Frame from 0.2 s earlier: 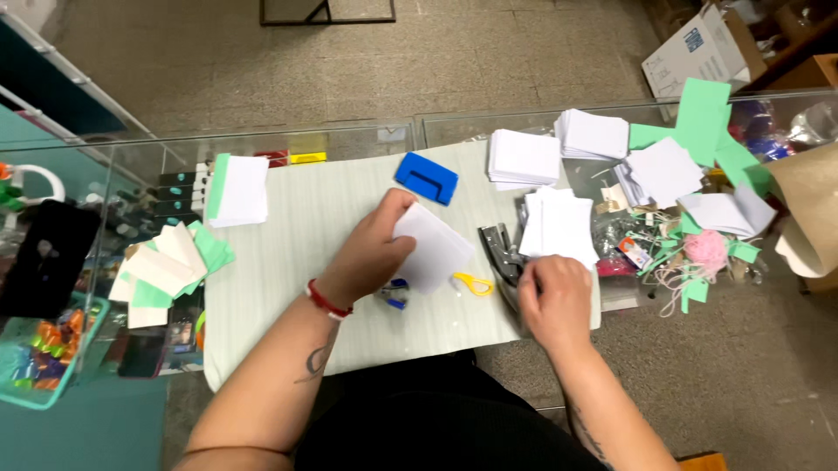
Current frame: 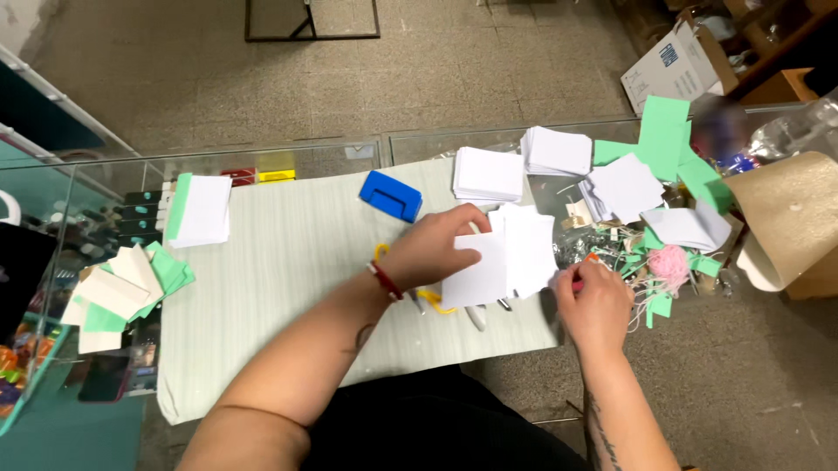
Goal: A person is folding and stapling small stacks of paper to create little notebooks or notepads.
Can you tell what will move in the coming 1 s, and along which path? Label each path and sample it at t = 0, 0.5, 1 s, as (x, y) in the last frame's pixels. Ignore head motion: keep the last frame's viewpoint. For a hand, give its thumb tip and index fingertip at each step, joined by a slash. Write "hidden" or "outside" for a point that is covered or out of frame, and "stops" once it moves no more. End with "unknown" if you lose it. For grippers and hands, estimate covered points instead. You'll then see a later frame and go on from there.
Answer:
small white paper sheets: (474, 270) (524, 251) (523, 252)
left hand: (471, 257)/(483, 233) (516, 263)/(486, 209) (521, 300)/(493, 249)
right hand: (565, 274)/(574, 283) (523, 289)/(557, 242) (522, 289)/(546, 252)

